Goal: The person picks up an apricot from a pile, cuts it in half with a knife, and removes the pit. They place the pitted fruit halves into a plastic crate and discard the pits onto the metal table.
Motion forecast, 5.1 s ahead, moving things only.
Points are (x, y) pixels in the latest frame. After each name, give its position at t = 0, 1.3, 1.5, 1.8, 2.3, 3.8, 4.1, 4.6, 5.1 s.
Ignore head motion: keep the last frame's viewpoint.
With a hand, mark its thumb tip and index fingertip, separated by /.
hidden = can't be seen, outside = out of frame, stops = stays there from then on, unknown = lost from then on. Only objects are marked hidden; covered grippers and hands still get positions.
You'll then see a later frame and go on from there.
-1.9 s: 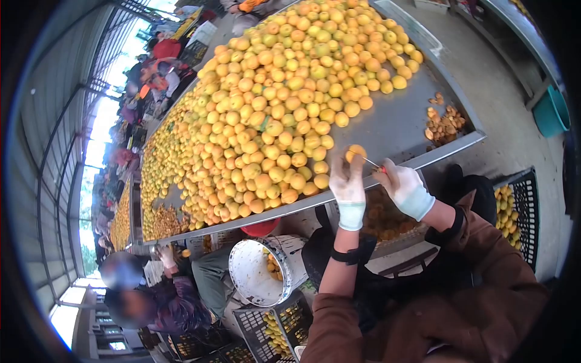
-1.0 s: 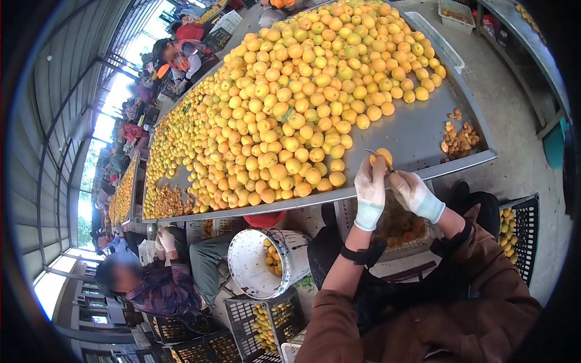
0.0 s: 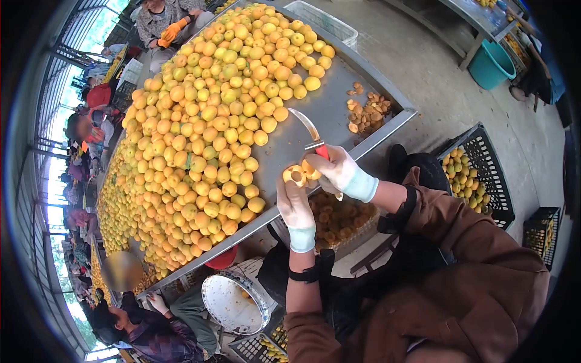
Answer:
red-handled curved knife: (319, 145) (326, 144) (335, 136) (338, 136) (340, 152) (322, 138) (313, 150) (308, 155) (346, 109)
apricot: (299, 174) (272, 179) (285, 181) (281, 179) (282, 179) (292, 171) (298, 169) (297, 175) (229, 204)
left hand: (290, 181)/(290, 165) (269, 184)/(273, 173) (300, 185)/(275, 173) (293, 180)/(277, 173) (279, 185)/(282, 171) (303, 170)/(291, 167) (311, 171)/(288, 164) (308, 180)/(288, 169) (240, 207)/(219, 205)
right hand: (312, 163)/(307, 164) (313, 156)/(303, 158) (318, 140)/(310, 150) (321, 138)/(312, 143) (319, 164)/(309, 159) (315, 144)/(312, 142) (305, 159)/(303, 167) (307, 167)/(301, 168) (334, 124)/(339, 121)

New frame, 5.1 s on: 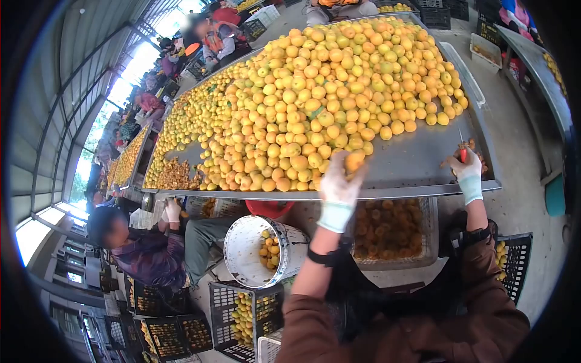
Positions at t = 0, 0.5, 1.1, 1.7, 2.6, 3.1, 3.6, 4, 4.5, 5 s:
red-handled curved knife: (463, 152) (463, 148) (448, 134) (460, 140) (432, 161) (445, 140) (466, 138) (415, 166) (413, 174) (408, 182)
apricot: hidden hidden (233, 166) (225, 162) (390, 167) (402, 167) (388, 162) (366, 153) (380, 155) (389, 159)
left hand: (364, 169)/(345, 157) (259, 221)/(248, 215) (239, 166)/(231, 168) (220, 165)/(224, 156) (377, 155)/(393, 153) (396, 161)/(408, 166) (383, 160)/(387, 155) (362, 156)/(362, 145) (378, 155)/(376, 145) (386, 160)/(387, 155)
right hand: (449, 158)/(454, 157) (457, 152)/(459, 148) (446, 141)/(449, 133) (460, 143)/(462, 138) (432, 174)/(434, 168) (445, 145)/(448, 142) (461, 144)/(466, 139) (414, 176)/(415, 173) (412, 183)/(414, 182) (406, 190)/(414, 188)

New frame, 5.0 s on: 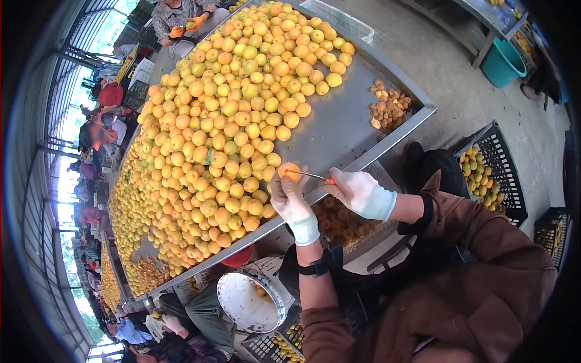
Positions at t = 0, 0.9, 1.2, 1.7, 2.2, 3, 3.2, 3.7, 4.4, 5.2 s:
red-handled curved knife: (325, 180) (327, 175) (324, 173) (323, 166) (328, 161) (339, 150) (343, 145) (352, 134) (335, 159) (369, 157)
apricot: (289, 172) (301, 171) (304, 174) (305, 176) (305, 169) (329, 177) (323, 176) (296, 181) (318, 171) (316, 168)
left hand: (284, 178)/(286, 166) (297, 174)/(300, 167) (296, 176)/(304, 172) (309, 171)/(309, 174) (309, 181)/(310, 175) (327, 180)/(323, 167) (306, 181)/(311, 167) (283, 184)/(295, 167) (318, 174)/(317, 163) (306, 172)/(310, 158)
right hand: (326, 190)/(335, 181) (328, 184)/(328, 169) (328, 183)/(327, 168) (329, 179)/(329, 172) (327, 191)/(326, 192) (340, 173)/(335, 171) (339, 161)/(334, 173) (346, 142)/(346, 162) (334, 166)/(326, 163) (352, 166)/(345, 161)

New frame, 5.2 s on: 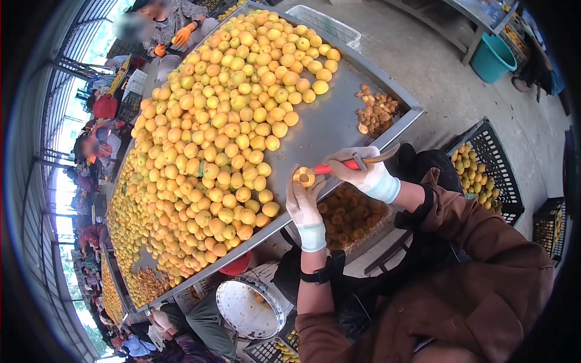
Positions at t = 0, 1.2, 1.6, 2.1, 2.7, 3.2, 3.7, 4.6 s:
red-handled curved knife: (354, 164) (352, 142) (325, 178) (322, 180) (347, 149) (384, 92) (320, 176) (319, 166)
apricot: (303, 177) (300, 177) (316, 178) (313, 180) (319, 187) hidden hidden hidden
apricot: hidden hidden hidden hidden hidden hidden (201, 257) (245, 192)
left hand: (293, 181)/(297, 167) (291, 182)/(297, 168) (310, 179)/(308, 167) (310, 183)/(310, 172) (310, 189)/(316, 177) (325, 239)/(319, 227) (216, 257)/(203, 253) (231, 204)/(244, 185)
right hand: (338, 174)/(330, 169) (345, 141)/(340, 137) (324, 182)/(320, 171) (322, 188)/(318, 177) (329, 168)/(330, 161) (374, 100)/(375, 90) (329, 188)/(334, 179) (326, 182)/(323, 176)

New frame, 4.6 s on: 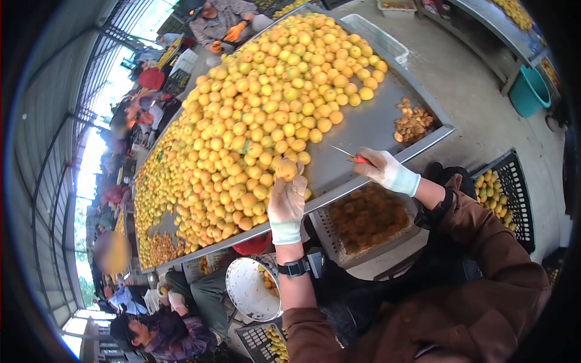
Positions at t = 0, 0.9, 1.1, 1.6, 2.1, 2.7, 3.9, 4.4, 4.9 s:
red-handled curved knife: (355, 158) (352, 168) (352, 172) (352, 173) (350, 174) (349, 169) (366, 156) (369, 162) (389, 146)
apricot: (286, 170) (314, 165) (317, 164) (328, 165) (331, 164) (339, 163) (345, 168) (319, 168) (338, 166)
left hand: (272, 177)/(286, 164) (308, 165)/(311, 160) (315, 164)/(316, 160) (310, 165)/(332, 157) (325, 164)/(332, 162) (335, 164)/(339, 161) (338, 173)/(342, 159) (304, 166)/(315, 155) (327, 165)/(334, 154)
right hand: (359, 172)/(357, 168) (353, 176)/(362, 171) (352, 179)/(362, 174) (350, 181)/(360, 176) (347, 180)/(359, 176) (351, 184)/(347, 176) (358, 174)/(357, 167) (364, 171)/(364, 172) (376, 156)/(371, 144)

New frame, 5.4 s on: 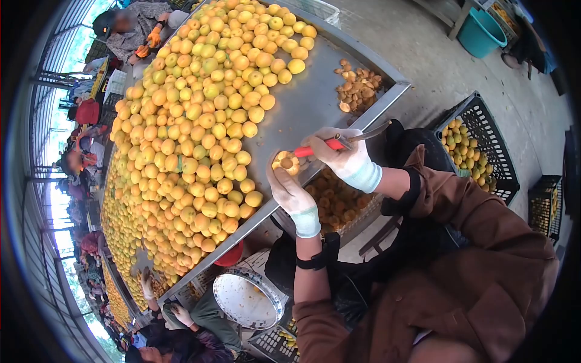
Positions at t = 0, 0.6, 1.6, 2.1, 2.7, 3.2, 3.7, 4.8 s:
red-handled curved knife: (340, 143) (331, 126) (295, 150) (295, 177) (357, 66) (342, 73) (348, 53) (325, 84)
apricot: hidden hidden hidden hidden hidden (174, 219) (181, 213) (260, 167)
left hand: (275, 167)/(277, 152) (277, 160)/(287, 149) (286, 159)/(300, 153) (278, 165)/(289, 159) (244, 226)/(240, 219) (189, 223)/(176, 213) (174, 226)/(179, 204) (249, 176)/(257, 160)
right hand: (315, 154)/(310, 146) (314, 126)/(306, 138) (299, 159)/(295, 148) (297, 169)/(288, 164) (353, 71)/(355, 62) (332, 80)/(339, 72) (348, 61)/(348, 56) (324, 101)/(331, 88)

